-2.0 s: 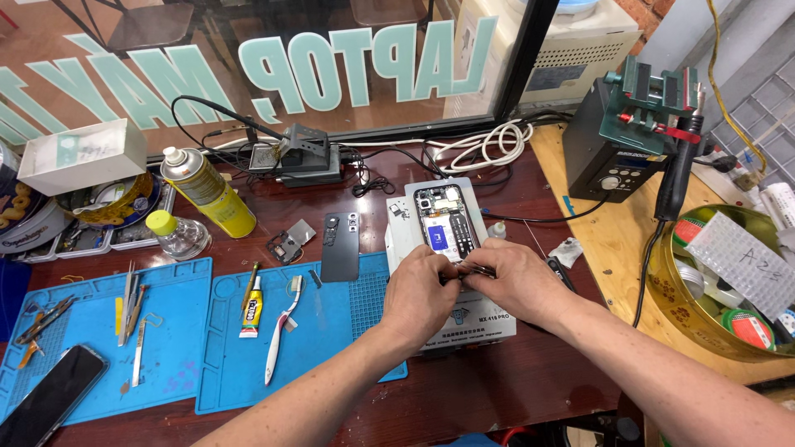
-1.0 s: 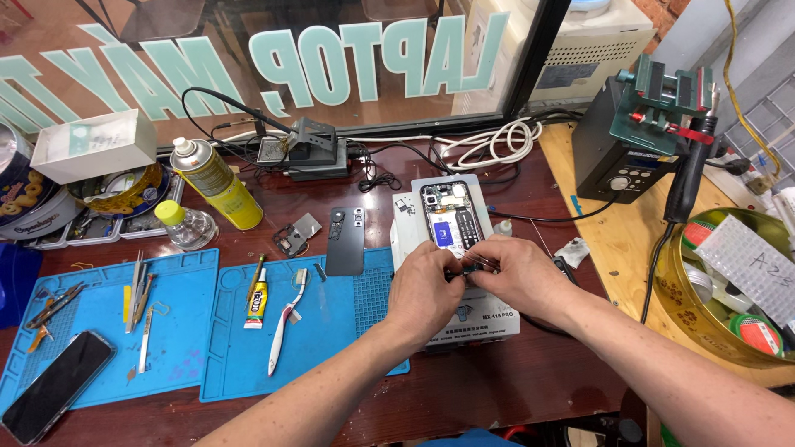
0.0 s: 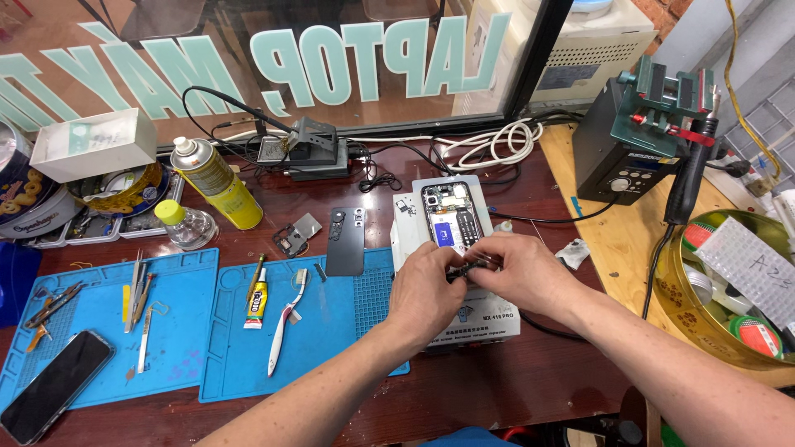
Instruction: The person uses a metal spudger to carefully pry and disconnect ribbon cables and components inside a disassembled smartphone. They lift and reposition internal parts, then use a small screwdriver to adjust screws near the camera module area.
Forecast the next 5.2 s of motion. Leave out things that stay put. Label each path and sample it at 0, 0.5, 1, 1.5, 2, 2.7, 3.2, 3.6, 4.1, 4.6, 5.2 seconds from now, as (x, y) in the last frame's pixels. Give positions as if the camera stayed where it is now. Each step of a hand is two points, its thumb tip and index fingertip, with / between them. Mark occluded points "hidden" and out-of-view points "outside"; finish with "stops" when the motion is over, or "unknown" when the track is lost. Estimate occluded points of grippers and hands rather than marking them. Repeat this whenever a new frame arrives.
thin metal prying tool: (482, 260) (495, 241) (496, 248) (506, 244) (511, 257) (508, 251) (509, 224) (506, 227) (503, 244) stops
small phone circuit board: (458, 271) (474, 268) (470, 270) (469, 271) (471, 268) (472, 267) (473, 237) (471, 242) (474, 265) stops
left hand: (461, 280)/(457, 269) (462, 283)/(460, 274) (462, 282)/(460, 273) (462, 281)/(461, 269) (463, 280)/(459, 270) (456, 267)/(457, 266) (465, 237)/(467, 234) (461, 246)/(462, 245) (464, 275)/(463, 266) (465, 275)/(463, 266) (452, 269)/(458, 262)
right hand: (476, 275)/(469, 263) (483, 250)/(492, 232) (477, 258)/(479, 249) (491, 249)/(487, 252) (489, 275)/(491, 264) (488, 266)/(491, 261) (490, 235)/(487, 236) (487, 240)/(483, 240) (484, 265)/(487, 264) (486, 265)/(486, 263) (488, 258)/(487, 254)

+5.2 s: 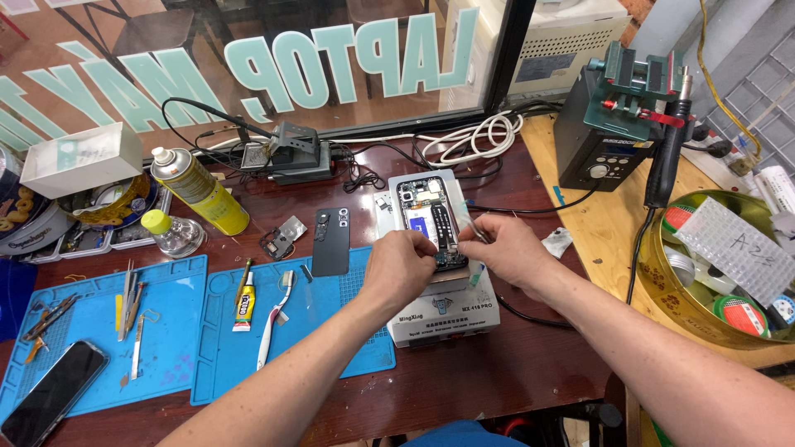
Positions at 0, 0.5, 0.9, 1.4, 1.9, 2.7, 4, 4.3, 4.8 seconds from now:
thin metal prying tool: (477, 232) (484, 223) (478, 231) (470, 238) (474, 231) (470, 229) (450, 255) stops
small phone circuit board: (446, 258) (441, 241) (448, 257) (448, 258) (447, 260) (443, 262) (430, 261) (429, 263) (438, 259)
right hand: (460, 246)/(461, 243) (470, 236)/(467, 238) (461, 251)/(463, 247) (459, 254)/(462, 249) (455, 252)/(458, 237) (449, 256)/(461, 231) (446, 265)/(443, 258) (447, 268)/(443, 260) (447, 267)/(446, 250)

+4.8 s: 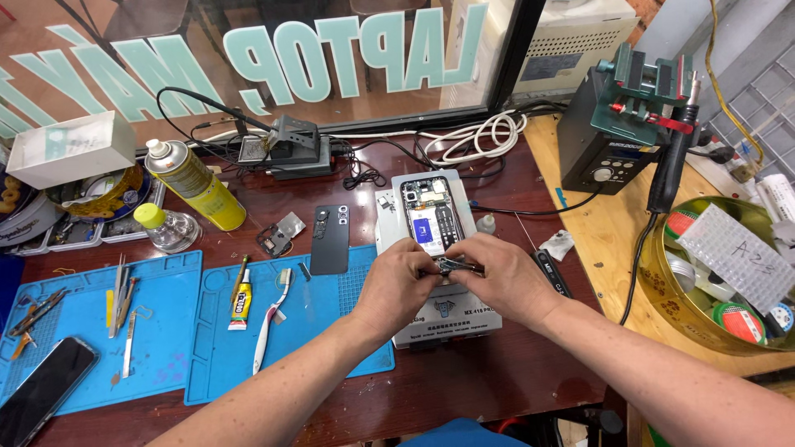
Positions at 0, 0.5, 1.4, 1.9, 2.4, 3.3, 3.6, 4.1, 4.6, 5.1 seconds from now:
thin metal prying tool: (460, 263) (474, 264) (487, 240) (481, 238) (493, 237) (494, 248) (492, 255) (473, 264) (471, 264) (484, 260)
left hand: (438, 279)/(437, 273) (441, 280)/(446, 262) (441, 282)/(448, 268) (441, 284)/(447, 257) (455, 255)/(453, 253) (442, 241)/(440, 242) (441, 243)/(439, 243) (444, 247)/(440, 247) (447, 261)/(445, 255) (433, 270)/(438, 265)
right hand: (453, 277)/(453, 258) (465, 274)/(463, 253) (465, 258)/(469, 258) (462, 259)/(468, 257) (478, 256)/(475, 251) (480, 251)/(477, 260) (484, 259)/(479, 252) (482, 271)/(481, 268) (482, 269)/(480, 265) (472, 275)/(478, 260)

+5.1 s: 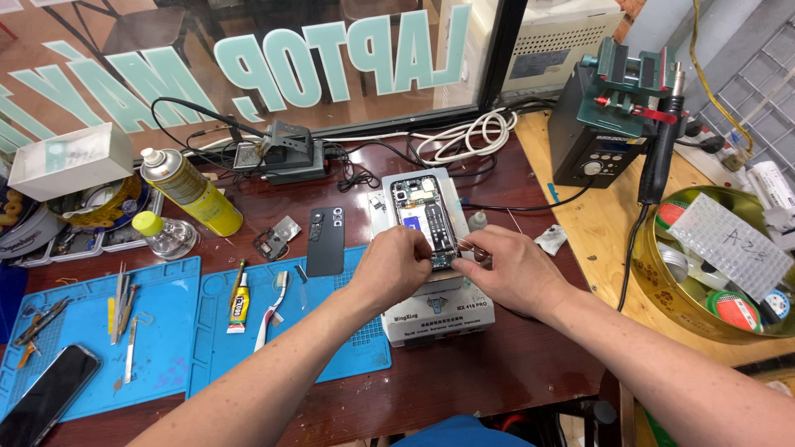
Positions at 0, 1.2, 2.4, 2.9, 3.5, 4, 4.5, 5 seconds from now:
thin metal prying tool: (471, 251) (454, 252) (451, 256) (450, 253) (448, 254) (457, 244) (466, 233) (461, 247)
left hand: (422, 263)/(427, 258) (431, 272)/(422, 263) (433, 275)/(424, 268) (432, 274)/(424, 269) (433, 275)/(424, 268) (433, 273)/(421, 264) (434, 263)/(427, 257) (433, 257)/(431, 245)
right hand: (459, 265)/(465, 251) (447, 270)/(438, 253) (459, 266)/(463, 264) (458, 262)/(460, 261) (463, 262)/(465, 264) (458, 263)/(465, 264) (468, 238)/(467, 240) (473, 253)/(465, 245)

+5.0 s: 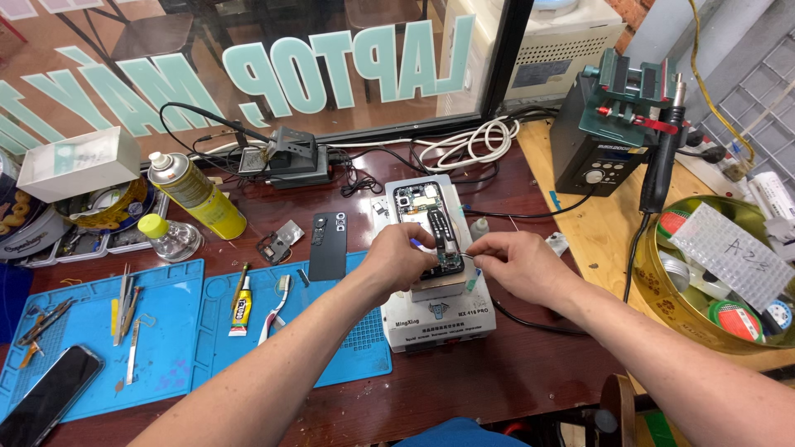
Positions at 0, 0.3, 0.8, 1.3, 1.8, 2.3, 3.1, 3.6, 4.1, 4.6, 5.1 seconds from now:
left hand: (436, 263)/(433, 252) (433, 267)/(432, 260) (434, 254)/(435, 251) (431, 267)/(431, 262) (430, 268)/(433, 264) (432, 263)/(433, 261) (436, 265)/(430, 262) (435, 268)/(427, 265) (435, 265)/(429, 264) (437, 271)/(436, 266) (436, 277)/(435, 272)
right hand: (475, 260)/(467, 252) (476, 261)/(469, 255) (475, 262)/(470, 256) (475, 262)/(468, 257) (473, 256)/(468, 254) (474, 258)/(469, 255) (472, 258)/(468, 255) (472, 258)/(468, 257) (473, 258)/(467, 256) (474, 258)/(470, 256) (483, 259)/(487, 253)

